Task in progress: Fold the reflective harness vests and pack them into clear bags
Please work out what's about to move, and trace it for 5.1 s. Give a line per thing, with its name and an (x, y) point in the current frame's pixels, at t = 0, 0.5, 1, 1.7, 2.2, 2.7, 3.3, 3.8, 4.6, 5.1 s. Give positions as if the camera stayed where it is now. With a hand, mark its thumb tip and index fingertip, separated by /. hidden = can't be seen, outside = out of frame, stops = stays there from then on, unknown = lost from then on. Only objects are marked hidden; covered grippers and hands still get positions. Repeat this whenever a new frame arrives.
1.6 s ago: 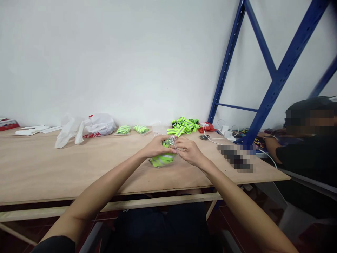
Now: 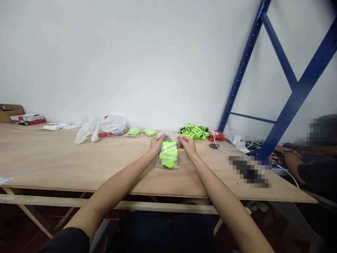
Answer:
folded neon reflective vest: (169, 154) (169, 156) (169, 156) (169, 157) (169, 157) (169, 157) (169, 158) (170, 158) stops
clear plastic bag: (169, 153) (169, 155) (169, 155) (169, 155) (169, 156) (169, 156) (170, 156) (170, 157) stops
left hand: (167, 134)/(168, 136) (165, 135)/(167, 137) (164, 136)/(166, 138) (163, 136)/(158, 143) (164, 138)/(162, 141) (164, 137)/(162, 140) (164, 137)/(161, 140) (165, 138)/(162, 142) (169, 141)/(165, 144) (169, 143)/(167, 145)
right hand: (177, 137)/(177, 139) (178, 140)/(178, 142) (179, 140)/(179, 143) (179, 141)/(181, 142) (178, 141)/(179, 143) (178, 141)/(179, 143) (178, 141)/(178, 144) (177, 142)/(178, 144) stops

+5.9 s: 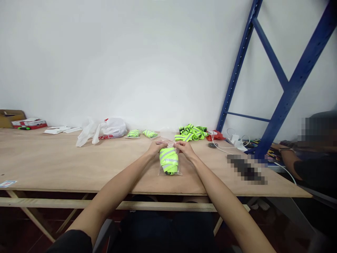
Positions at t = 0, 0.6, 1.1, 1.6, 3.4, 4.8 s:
folded neon reflective vest: (169, 161) (170, 162) (171, 163) (169, 159) (139, 137) (137, 136)
clear plastic bag: (169, 160) (170, 161) (171, 162) (169, 159) (139, 137) (137, 137)
neon harness vest with black buckles: (185, 134) (185, 134) (185, 134) (185, 134) (180, 136) (178, 153)
left hand: (168, 144)/(167, 145) (170, 146)/(168, 147) (171, 147)/(171, 149) (167, 149)/(161, 153) (143, 143)/(142, 140) (179, 165)/(184, 155)
right hand: (173, 144)/(174, 146) (172, 146)/(172, 147) (171, 147)/(173, 149) (176, 140)/(175, 143) (180, 138)/(180, 138) (175, 139)/(173, 141)

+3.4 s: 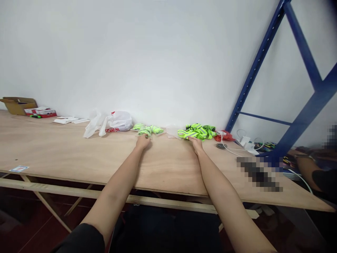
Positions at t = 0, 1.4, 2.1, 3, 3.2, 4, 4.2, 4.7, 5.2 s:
neon harness vest with black buckles: (187, 134) (187, 151) (181, 143) (172, 148) (172, 147) (184, 150) (184, 151) (180, 150) (180, 149)
left hand: (149, 139)/(148, 135) (187, 164)/(192, 154) (161, 127)/(164, 128) (145, 118)/(156, 125) unknown
right hand: (188, 135)/(187, 135) (183, 136)/(181, 138) (193, 140)/(194, 147) (189, 157)/(186, 156) (193, 151)/(186, 147) (199, 137)/(198, 143) (194, 145)/(192, 145) (189, 151)/(183, 146) (187, 150)/(182, 142)

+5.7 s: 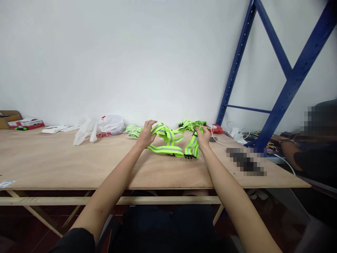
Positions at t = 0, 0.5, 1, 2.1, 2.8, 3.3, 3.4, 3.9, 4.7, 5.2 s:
neon harness vest with black buckles: (171, 139) (172, 132) (167, 150) (169, 147) (166, 140) (167, 144) (167, 144) (168, 146) (165, 144) (162, 140)
left hand: (153, 133)/(157, 122) (129, 116)/(130, 120) (135, 141)/(131, 138) (164, 150)/(158, 150) (143, 131)/(141, 131) (149, 143)/(147, 143) (152, 143)/(149, 144) (165, 150)/(168, 142) (152, 134)/(150, 135) (146, 128)/(144, 127)
right hand: (197, 126)/(196, 127) (216, 126)/(214, 130) unknown

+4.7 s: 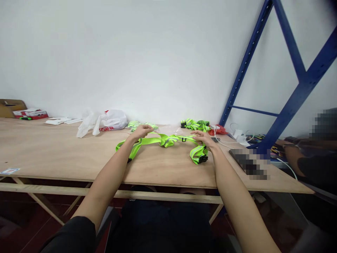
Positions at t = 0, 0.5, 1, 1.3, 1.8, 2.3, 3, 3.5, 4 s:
neon harness vest with black buckles: (167, 141) (164, 138) (168, 135) (168, 135) (164, 140) (169, 127) (156, 116) (164, 141) (177, 161)
left hand: (155, 131)/(152, 131) (149, 124)/(147, 123) (145, 122)/(143, 121) (145, 122)/(143, 121) (150, 132)/(148, 124) (131, 105)/(133, 105) (165, 59)/(167, 60) (215, 135)/(220, 137) (177, 139)/(183, 138)
right hand: (192, 137)/(192, 134) (192, 137)/(194, 139) (199, 129)/(203, 133) (201, 129)/(204, 132) (190, 139)/(193, 133) (224, 119)/(219, 120) (171, 129)/(175, 137) unknown

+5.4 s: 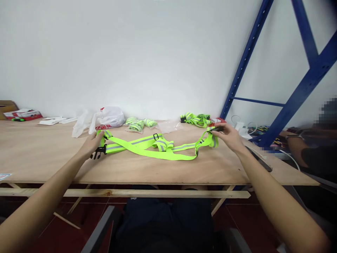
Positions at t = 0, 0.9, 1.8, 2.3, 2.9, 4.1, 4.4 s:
right hand: (212, 131)/(214, 126) (223, 151)/(224, 149) (166, 142)/(167, 140) (167, 140)/(168, 136) (170, 140)/(168, 138) (174, 132)/(173, 133) (172, 155)/(167, 151)

